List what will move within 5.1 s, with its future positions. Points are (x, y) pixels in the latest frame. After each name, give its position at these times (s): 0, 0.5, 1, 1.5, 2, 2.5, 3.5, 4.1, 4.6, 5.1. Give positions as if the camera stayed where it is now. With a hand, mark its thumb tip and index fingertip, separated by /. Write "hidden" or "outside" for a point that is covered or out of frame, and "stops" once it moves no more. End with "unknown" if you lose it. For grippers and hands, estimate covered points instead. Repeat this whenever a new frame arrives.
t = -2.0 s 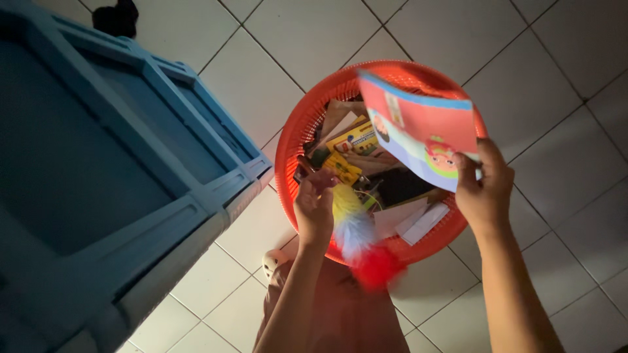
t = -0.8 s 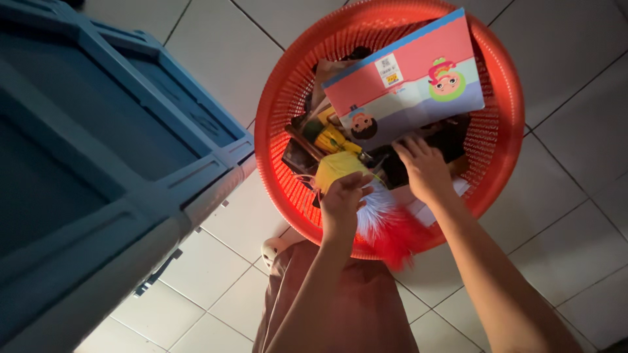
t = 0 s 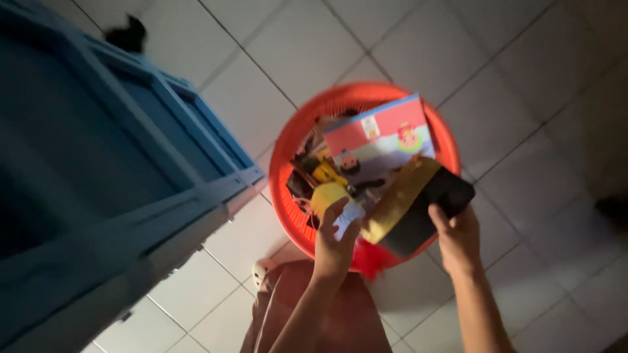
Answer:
red, white and yellow feather duster: (347, 222) (343, 255) (338, 291) (338, 291) hidden hidden hidden hidden hidden hidden
black and gold zipper pouch: (418, 206) hidden hidden hidden outside hidden hidden hidden hidden hidden

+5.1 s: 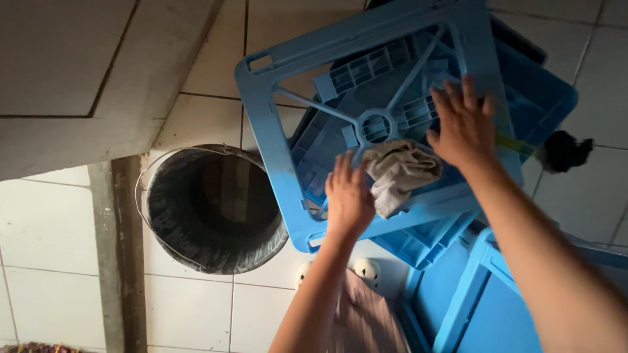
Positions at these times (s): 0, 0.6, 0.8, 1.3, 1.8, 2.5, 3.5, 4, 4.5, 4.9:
blue square frame with cross braces: (376, 126) (376, 126) (375, 118) (387, 114) (367, 119) (367, 119) (367, 119) (368, 116) (374, 112) (378, 99)
blue ribbed plastic post: (414, 112) (414, 107) (418, 107) (430, 102) (607, 153) hidden outside (420, 226) (443, 230) (410, 176)
left hand: (363, 193)/(364, 159) (383, 200)/(382, 175) (361, 182)/(344, 153) (360, 163)/(360, 160) (428, 197)/(408, 153) unknown
right hand: (430, 130)/(435, 87) (445, 113)/(442, 86) (446, 117)/(446, 86) (456, 116)/(449, 83) (523, 196)/(570, 152) unknown

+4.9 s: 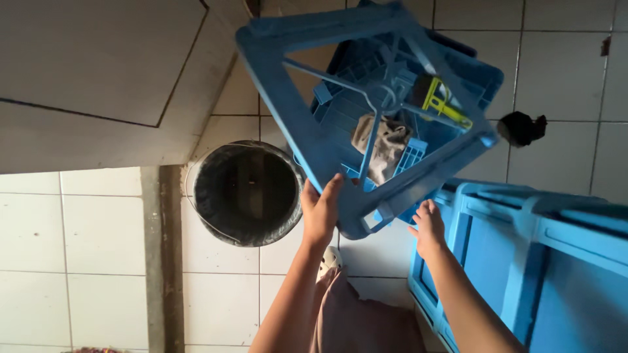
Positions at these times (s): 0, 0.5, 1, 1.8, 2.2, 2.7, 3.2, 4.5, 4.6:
blue square frame with cross braces: (381, 96) outside hidden outside outside outside outside outside outside
blue ribbed plastic post: (410, 169) (406, 210) stops
left hand: (336, 177)/(337, 171) (386, 263)/(401, 241) unknown
right hand: (424, 202)/(426, 200) outside unknown

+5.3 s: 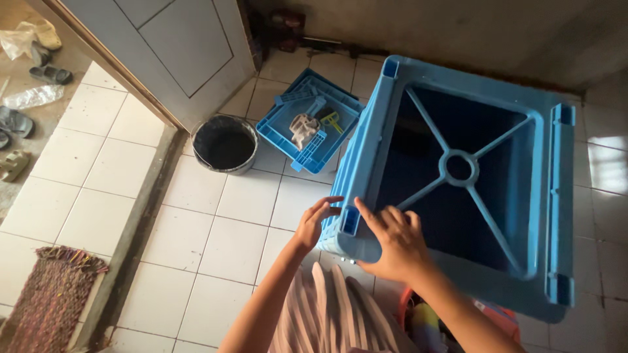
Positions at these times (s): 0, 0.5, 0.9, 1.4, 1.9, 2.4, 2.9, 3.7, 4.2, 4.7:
blue square frame with cross braces: (458, 168) (457, 168) (454, 168) (457, 169) (457, 176) (454, 177) (461, 184) (463, 193) (461, 197) (459, 196)
left hand: (327, 203)/(342, 198) (333, 206)/(343, 199) (332, 206)/(342, 202) (333, 207)/(343, 202) (335, 212)/(346, 206) (339, 187)/(340, 168) (533, 325)/(550, 292) (516, 341)/(561, 309) outside/(557, 317) outside/(556, 315)
right hand: (360, 265)/(360, 198) (370, 270)/(361, 198) (371, 273)/(361, 201) (370, 277)/(362, 204) (373, 281)/(362, 211) (357, 296)/(365, 212) (572, 342)/(604, 322) (530, 319)/(539, 306) (521, 331)/(532, 305) (541, 352)/(565, 340)

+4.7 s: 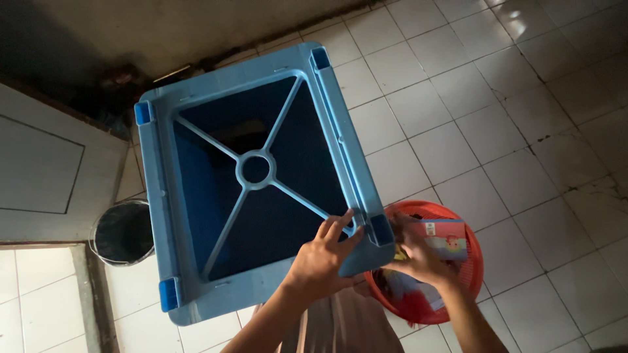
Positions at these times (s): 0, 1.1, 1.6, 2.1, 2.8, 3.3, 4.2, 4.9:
blue square frame with cross braces: (255, 170) (247, 166) (248, 177) (231, 147) (231, 147) (231, 147) hidden hidden
blue ribbed plastic post: (188, 187) (188, 187) (188, 187) (188, 187) (188, 187) (188, 187) (188, 187) (179, 175)
left hand: (357, 279)/(362, 229) (308, 114)/(285, 64) (292, 107)/(260, 61) (158, 136)/(123, 108) (87, 201)/(81, 188) (93, 212)/(102, 205) (198, 203)/(205, 203) (170, 184)/(174, 182)
right hand: (381, 262)/(382, 243) (301, 82)/(326, 45) (285, 95)/(314, 57) (188, 123)/(176, 91) (109, 178)/(118, 144) (200, 181)/(207, 185) (232, 202)/(246, 203) (188, 185)/(193, 178)

